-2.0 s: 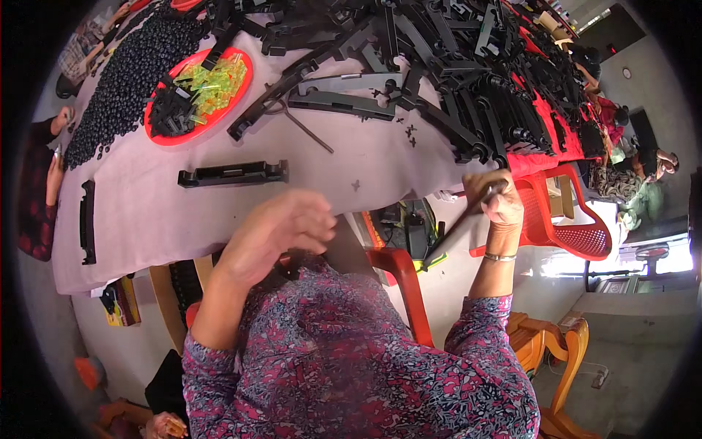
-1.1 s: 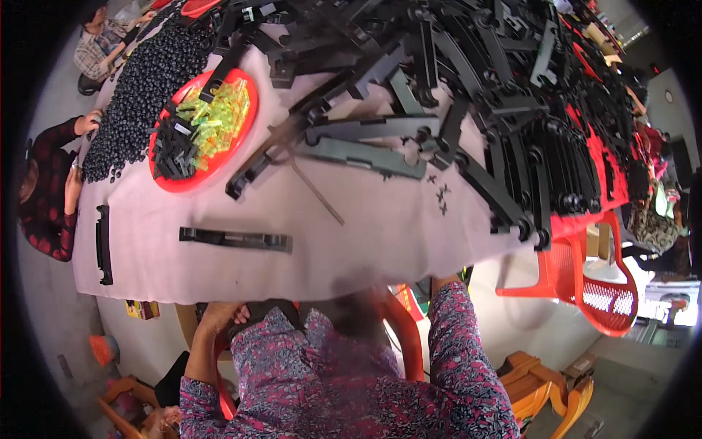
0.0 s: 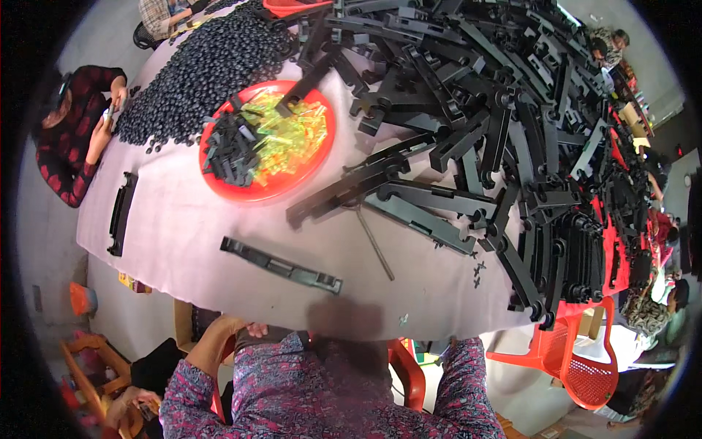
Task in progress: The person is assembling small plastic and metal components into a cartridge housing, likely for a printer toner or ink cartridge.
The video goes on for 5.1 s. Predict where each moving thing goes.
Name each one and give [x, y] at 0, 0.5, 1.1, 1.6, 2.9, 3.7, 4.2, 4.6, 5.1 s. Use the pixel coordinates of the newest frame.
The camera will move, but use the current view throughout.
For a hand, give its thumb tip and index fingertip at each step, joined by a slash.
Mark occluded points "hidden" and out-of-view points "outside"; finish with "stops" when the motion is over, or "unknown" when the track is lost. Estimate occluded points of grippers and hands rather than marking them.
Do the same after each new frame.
long black plastic housing: [281, 267] [281, 267] [277, 263] [304, 288] [295, 293] [289, 291] [288, 292] [296, 285] [300, 287]
small translucent green vial: hidden hidden hidden hidden [353, 271] [306, 284] [305, 283] hidden hidden
left hand: [267, 307]/[265, 320] [293, 350]/[298, 338] [293, 349]/[302, 337] [289, 285]/[270, 245] [282, 295]/[277, 275] [297, 299]/[299, 275] [299, 299]/[300, 275] [308, 286]/[312, 270] [308, 280]/[312, 270]
right hand: [459, 285]/[453, 290] [432, 344]/[441, 332] [321, 276]/[329, 248] [353, 263]/[365, 237] [360, 280]/[362, 270] [322, 290]/[322, 285] [320, 284]/[322, 283] stops

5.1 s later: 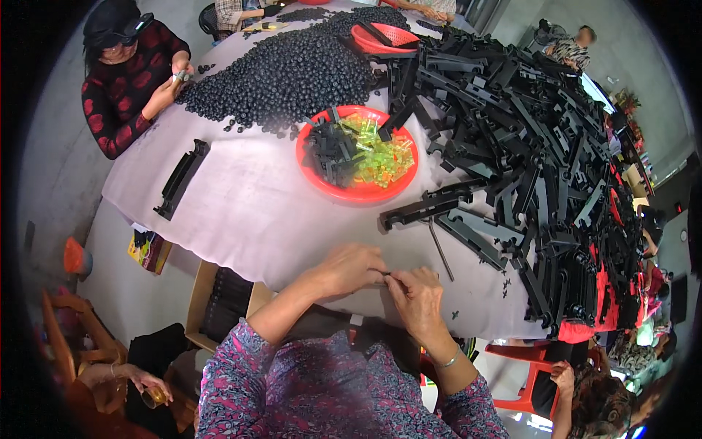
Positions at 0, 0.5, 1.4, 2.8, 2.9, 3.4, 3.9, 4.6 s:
metal rod tool with loop handle: [439, 246] [439, 246] [439, 246] [448, 271] [452, 274] [461, 260] [416, 266] [405, 267]
left hand: [378, 276]/[381, 269] [376, 275]/[378, 270] [376, 278]/[378, 272] [357, 288]/[371, 271] [358, 289]/[370, 270] [361, 292]/[371, 272] stops
right hand: [391, 278]/[395, 276] [387, 293]/[389, 275] [386, 299]/[383, 285] [447, 271]/[452, 269] [451, 271]/[456, 270] [479, 239]/[449, 245] [446, 225]/[423, 266] [426, 237]/[414, 270]

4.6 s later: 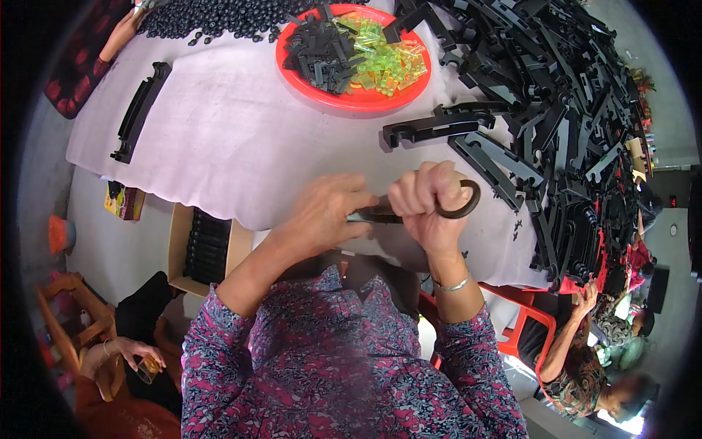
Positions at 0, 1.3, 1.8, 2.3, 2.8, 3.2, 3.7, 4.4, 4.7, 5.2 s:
metal rod tool with loop handle: [422, 204] [459, 193] [453, 195] stops
small flat black plastic strip: hidden hidden hidden hidden [351, 61] [348, 168] [374, 203] [388, 213] [395, 206] [381, 206]
left hand: [361, 228]/[372, 205] [360, 227]/[363, 196] [352, 229]/[351, 193] [349, 227]/[357, 198] [356, 215]/[357, 188] [340, 168]/[341, 158] [363, 204]/[363, 202] [372, 232]/[367, 215] [358, 226]/[362, 189] [366, 225]/[365, 199]
right hand: [455, 167]/[431, 207] [435, 175]/[444, 187] [380, 104]/[381, 96] [360, 79]/[359, 77] [367, 68]/[364, 66] [368, 178]/[368, 177] [385, 197]/[391, 195] [407, 210]/[407, 212] [412, 200]/[413, 208] [398, 202]/[400, 210]

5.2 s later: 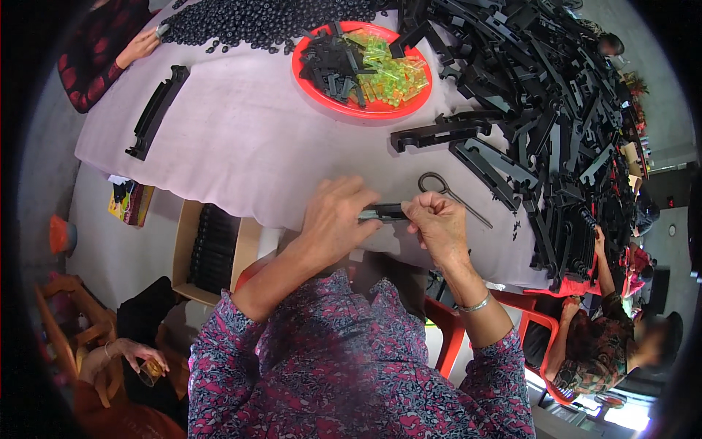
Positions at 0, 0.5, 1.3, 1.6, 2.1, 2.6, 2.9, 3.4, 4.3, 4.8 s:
metal rod tool with loop handle: [455, 198] [455, 198] [455, 198] [455, 198] [455, 198] [455, 198] [455, 198] [448, 197] [500, 201] [461, 209]
left hand: [376, 225]/[374, 200] [371, 227]/[370, 201] [366, 227]/[378, 215] [362, 229]/[378, 214] [361, 229]/[379, 216] [366, 228]/[382, 215] [376, 228]/[392, 215] [379, 226]/[393, 214] stops
right hand: [405, 203]/[407, 211] [407, 203]/[410, 213] [409, 206]/[411, 213] [408, 206]/[410, 212] [418, 207]/[415, 209] [403, 226]/[405, 212] [402, 226]/[405, 212] [435, 191]/[445, 180] [556, 176]/[522, 191] [517, 177]/[476, 208]

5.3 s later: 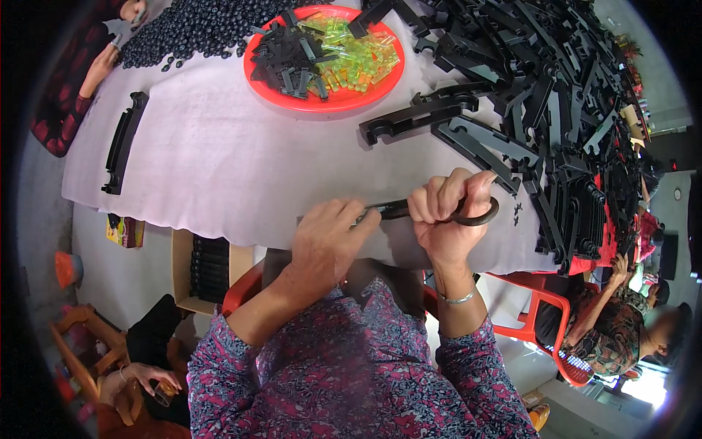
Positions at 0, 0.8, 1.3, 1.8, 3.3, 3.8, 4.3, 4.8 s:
metal rod tool with loop handle: [435, 210] [460, 205] [451, 206] [442, 204] [435, 187] [447, 190] [448, 188] [443, 185]
right hand: [494, 169]/[453, 210] [519, 159]/[480, 199] [511, 161]/[469, 203] [498, 153]/[459, 199] [448, 153]/[437, 196] [470, 148]/[452, 197] [476, 151]/[456, 195] [474, 151]/[455, 186]

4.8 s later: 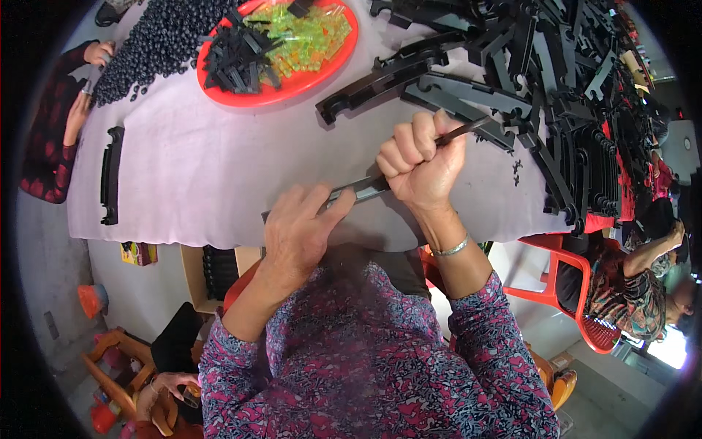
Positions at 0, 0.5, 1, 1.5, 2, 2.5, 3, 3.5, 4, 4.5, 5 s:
long black plastic housing: [339, 198] [342, 194] [342, 195] [341, 194] [341, 197] [341, 198] [345, 189] [346, 184] [341, 192] [313, 190] [338, 212]
metal rod tool with loop handle: [415, 154] [412, 154] [448, 146] [411, 155] [415, 153] [414, 157] [463, 150] [448, 157] [413, 203] [351, 249] [451, 232]
left hand: [329, 217]/[345, 196] [329, 212]/[342, 195] [330, 209]/[333, 198] [336, 210]/[345, 194] [333, 213]/[349, 195] [334, 215]/[350, 195] [335, 207]/[345, 190] [334, 203]/[342, 184] [320, 197]/[347, 170] [319, 222]/[288, 174] [318, 234]/[321, 200]
right hand: [445, 109]/[430, 152] [439, 104]/[426, 157] [485, 100]/[462, 152] [439, 109]/[427, 159] [436, 105]/[427, 157] [431, 109]/[422, 162] [503, 106]/[472, 157] [431, 133]/[419, 143] [379, 194]/[381, 197] [331, 251]/[322, 247] [453, 204]/[425, 240]

